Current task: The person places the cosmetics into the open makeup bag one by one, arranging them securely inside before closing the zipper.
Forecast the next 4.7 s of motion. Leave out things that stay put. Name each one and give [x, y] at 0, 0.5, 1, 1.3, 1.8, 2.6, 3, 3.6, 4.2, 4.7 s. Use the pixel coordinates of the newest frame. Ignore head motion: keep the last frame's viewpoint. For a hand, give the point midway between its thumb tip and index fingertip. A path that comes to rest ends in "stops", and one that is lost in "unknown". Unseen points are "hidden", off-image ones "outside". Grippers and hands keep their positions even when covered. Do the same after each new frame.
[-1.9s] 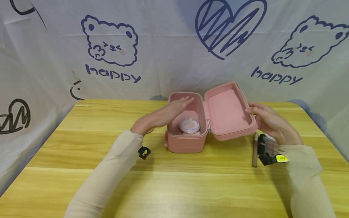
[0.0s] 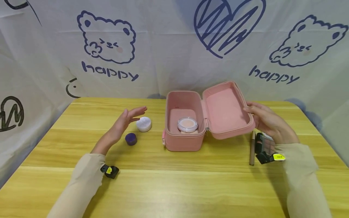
small purple jar: [131, 139] [131, 139] [131, 139] [131, 139] [131, 139] [131, 140] [132, 141] [136, 133] [137, 125] [142, 119]
left hand: [139, 108] [132, 112] [134, 121] [136, 128] [136, 134] [136, 136] [138, 136] [141, 129] [142, 121] [145, 117]

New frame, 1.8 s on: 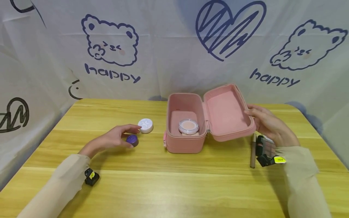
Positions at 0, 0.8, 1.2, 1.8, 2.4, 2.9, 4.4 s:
small purple jar: [133, 140] [133, 141] [134, 142] [138, 135] [139, 126] [144, 121] [166, 113]
left hand: [138, 135] [138, 138] [139, 138] [142, 131] [143, 123] [147, 118] [168, 112]

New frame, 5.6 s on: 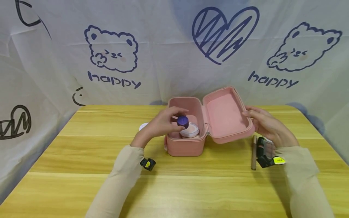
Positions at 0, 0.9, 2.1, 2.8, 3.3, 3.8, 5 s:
small purple jar: [183, 122] [183, 129] hidden [177, 137] stops
left hand: [185, 120] [185, 127] [184, 123] [167, 120] [158, 120] [154, 123] [150, 127]

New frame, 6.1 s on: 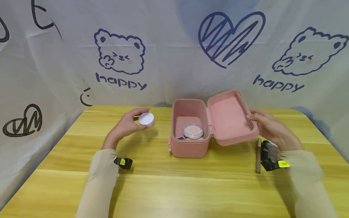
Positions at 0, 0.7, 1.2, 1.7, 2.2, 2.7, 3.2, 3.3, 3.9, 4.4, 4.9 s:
small white-lidded jar: [146, 120] [154, 115] [159, 113] [163, 113] [168, 113] [170, 114] [177, 112] [178, 111] [184, 111] [188, 113] [192, 110]
left hand: [149, 118] [157, 114] [161, 112] [166, 112] [169, 113] [173, 113] [179, 111] [181, 110] [186, 111] [189, 113] [195, 110]

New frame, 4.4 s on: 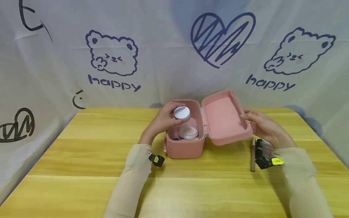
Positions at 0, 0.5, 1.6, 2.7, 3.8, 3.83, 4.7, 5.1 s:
small white-lidded jar: [182, 114] [186, 110] [189, 112] [188, 120] stops
left hand: [184, 113] [189, 110] [192, 107] [189, 113] [168, 117] [166, 117] [165, 125] [167, 125]

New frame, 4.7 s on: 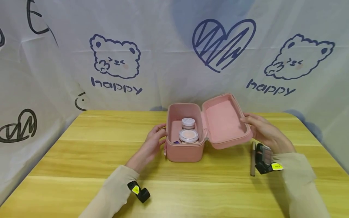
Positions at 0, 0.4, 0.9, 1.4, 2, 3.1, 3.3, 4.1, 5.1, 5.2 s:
right hand: [234, 116] [234, 117] [233, 117] [233, 117] [262, 106] [268, 121] [270, 123] [268, 133] [264, 137] [264, 137]

